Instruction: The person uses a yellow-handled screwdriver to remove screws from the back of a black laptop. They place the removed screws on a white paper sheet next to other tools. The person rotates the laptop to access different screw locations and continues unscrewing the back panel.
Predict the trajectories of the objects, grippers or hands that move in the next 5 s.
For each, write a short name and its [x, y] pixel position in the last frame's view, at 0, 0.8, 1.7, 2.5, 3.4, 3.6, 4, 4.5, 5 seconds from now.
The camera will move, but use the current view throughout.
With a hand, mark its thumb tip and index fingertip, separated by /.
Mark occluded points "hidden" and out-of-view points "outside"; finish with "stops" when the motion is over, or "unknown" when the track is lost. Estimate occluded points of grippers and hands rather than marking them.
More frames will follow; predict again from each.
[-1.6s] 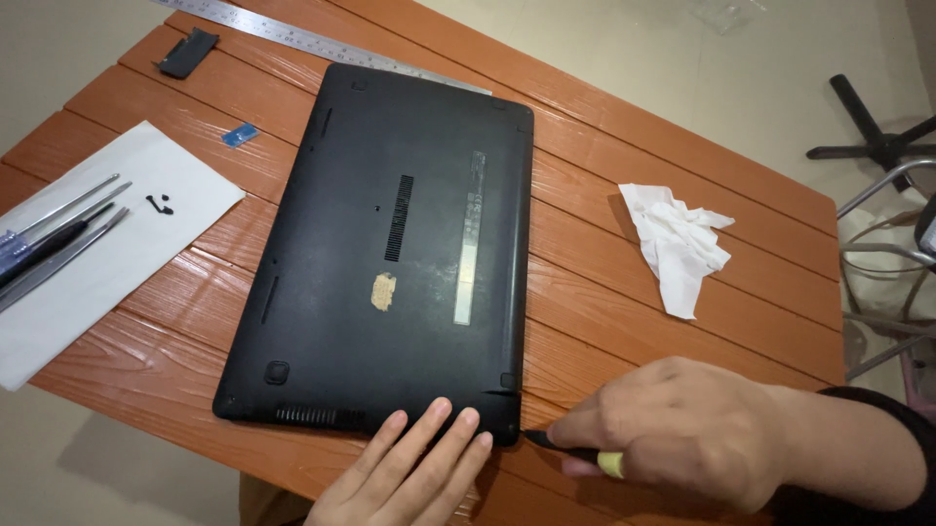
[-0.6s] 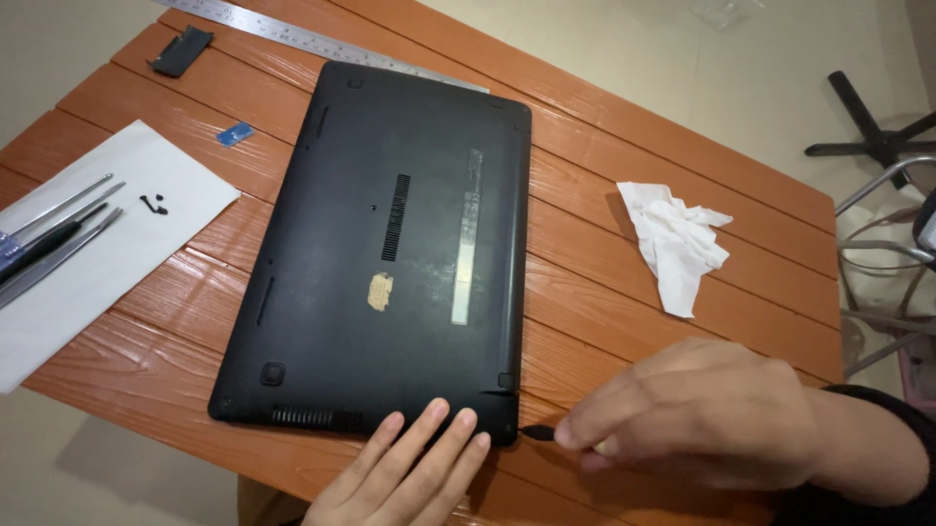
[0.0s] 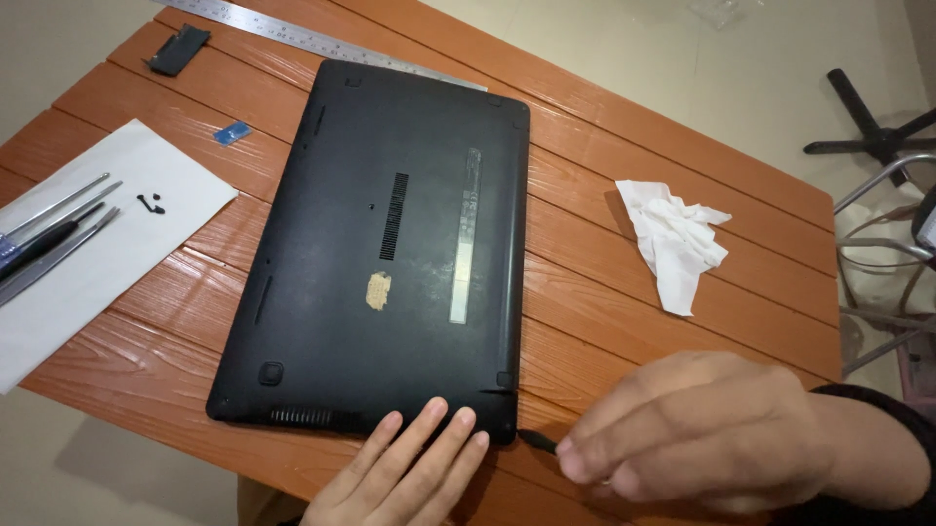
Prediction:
yellow-handled screwdriver: [551, 446] [575, 452] [565, 442] [562, 437] [580, 436] [581, 438] [577, 457] [559, 448] [573, 444]
left hand: [454, 506]/[485, 435] [470, 515]/[484, 436] [466, 506]/[485, 435] outside/[485, 436] [477, 522]/[485, 435] outside/[485, 435] [473, 520]/[484, 435] [469, 508]/[484, 435] [464, 502]/[485, 437]
right hand: [631, 501]/[612, 486] [621, 508]/[602, 495] [616, 471]/[591, 462] [634, 474]/[614, 472] [585, 469]/[630, 440] [590, 471]/[637, 446] [634, 496]/[609, 494] [652, 499]/[592, 496] [614, 476]/[551, 470]

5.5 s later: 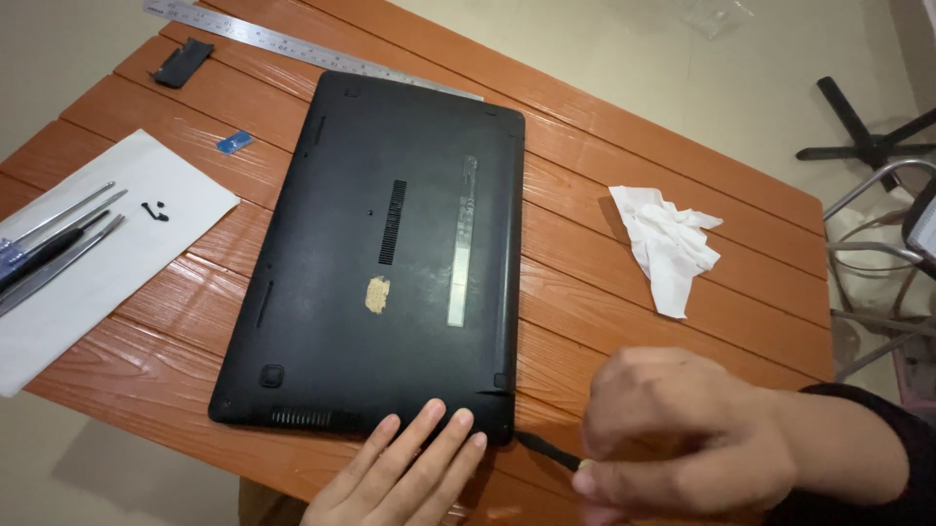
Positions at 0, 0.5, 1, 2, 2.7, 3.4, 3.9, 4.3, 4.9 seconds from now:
left hand: [457, 503]/[482, 435] [455, 510]/[483, 434] [457, 497]/[483, 434] [499, 453]/[502, 466] [518, 444]/[516, 423] [204, 246]/[232, 236] [137, 188]/[130, 190] [179, 230]/[169, 222] outside/[512, 467]
right hand: [584, 502]/[579, 481] [597, 500]/[580, 479] [632, 503]/[590, 499] [534, 293]/[503, 281] [535, 294]/[501, 283] [537, 292]/[503, 281] [540, 288]/[506, 276] [543, 274]/[510, 270] [535, 88]/[498, 75]

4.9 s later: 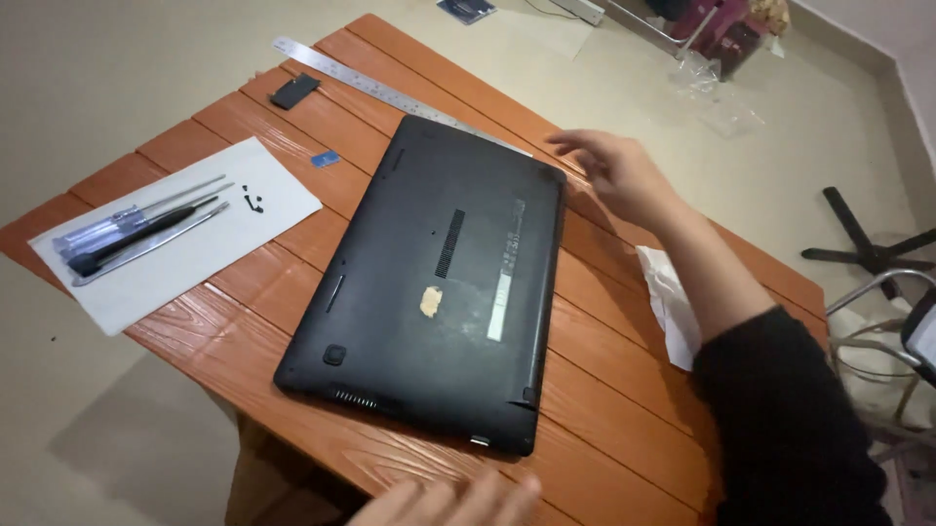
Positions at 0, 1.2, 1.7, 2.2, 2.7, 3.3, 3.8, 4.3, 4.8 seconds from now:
black laptop: [445, 273] [496, 273] [475, 257] [475, 256] [492, 278] [460, 282] [481, 314] [466, 315] [471, 310]
left hand: outside/[532, 469] [412, 422]/[388, 338] [386, 408]/[390, 340] [442, 415]/[407, 341] [438, 383]/[381, 287] [397, 312]/[348, 232] [402, 330]/[368, 244] [403, 360]/[347, 243] [406, 357]/[351, 244]
right hand: [582, 154]/[552, 140] [697, 278]/[627, 239] [624, 201]/[604, 187] [605, 197]/[577, 191] [657, 268]/[654, 289] [670, 306]/[620, 340] [638, 313]/[595, 341] outside outside

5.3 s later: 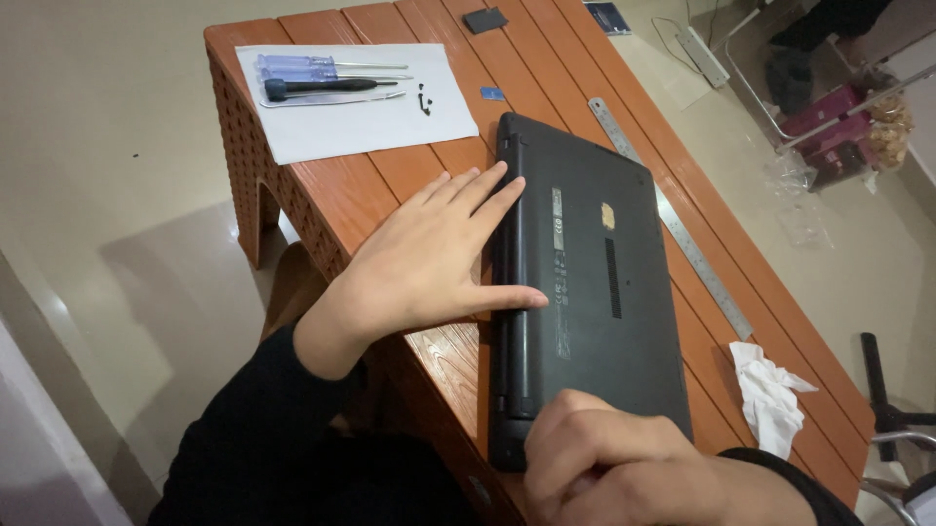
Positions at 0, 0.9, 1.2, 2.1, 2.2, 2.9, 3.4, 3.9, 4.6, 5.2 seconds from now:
yellow-handled screwdriver: hidden hidden [628, 506] [575, 506] [574, 505] [570, 524] hidden hidden outside [626, 513]
left hand: [546, 300]/[520, 178] [548, 517]/[599, 492] [537, 523]/[570, 483] [521, 514]/[543, 479] [517, 513]/[541, 479] [519, 516]/[546, 489] outside/[561, 482] [542, 525]/[563, 492] [527, 499]/[535, 490] [514, 473]/[507, 464]
right hand: outside outside outside outside/[580, 496] outside/[573, 494] outside/[553, 488] outside/[523, 513] outside [547, 520]/[526, 497] [588, 519]/[573, 511]

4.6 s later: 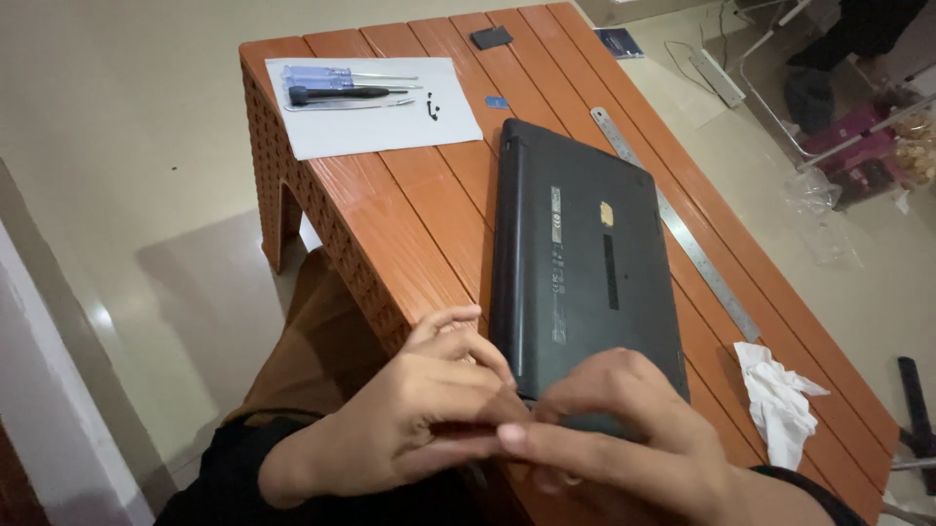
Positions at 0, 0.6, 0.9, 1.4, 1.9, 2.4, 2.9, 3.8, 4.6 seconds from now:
black laptop: [586, 279] [586, 279] [586, 279] [586, 279] [586, 279] [586, 279] [586, 279] [598, 287] [582, 308]
yellow-handled screwdriver: [565, 476] [607, 463] [619, 385] hidden hidden hidden hidden [680, 180] hidden
left hand: [511, 440]/[521, 441] [504, 430]/[498, 424] [511, 429]/[508, 426] [498, 329]/[493, 324] [434, 100]/[426, 97] [431, 99]/[420, 109] [471, 194]/[479, 158] [541, 468]/[538, 343] [426, 322]/[421, 259]
right hand: [527, 455]/[507, 429] [569, 463]/[560, 465] [603, 397]/[609, 341] [569, 312]/[542, 272] [570, 312]/[541, 274] [568, 309]/[538, 274] [576, 295]/[556, 252] [680, 178]/[664, 169] [719, 244]/[693, 249]

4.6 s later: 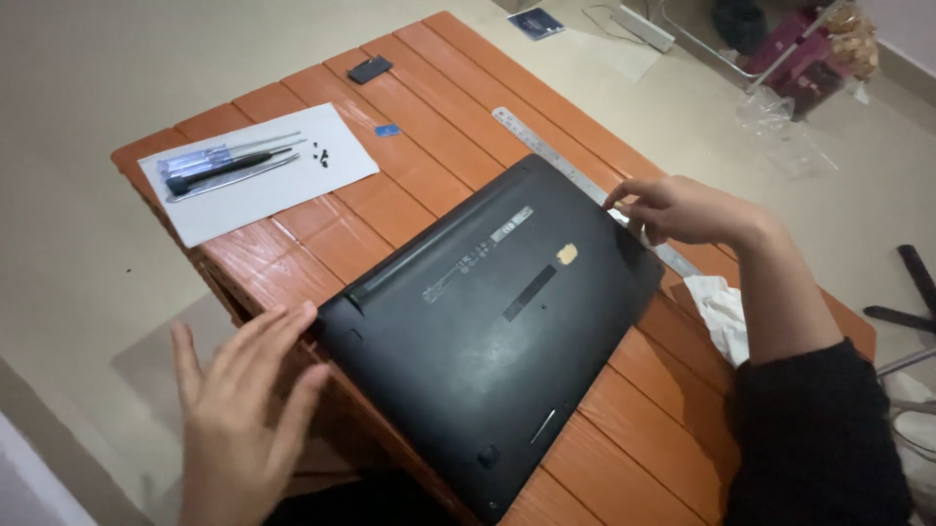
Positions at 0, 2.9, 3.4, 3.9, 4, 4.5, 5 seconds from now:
black laptop: [507, 310] [481, 339] stops
small black screw: hidden hidden [327, 166] [390, 234] [405, 250] [497, 349] hidden
right hand: [627, 209]/[610, 218] [649, 322]/[635, 337] [646, 323]/[637, 340] [647, 327]/[645, 340] [646, 323]/[645, 339] [644, 325]/[638, 337] [644, 323]/[626, 334]

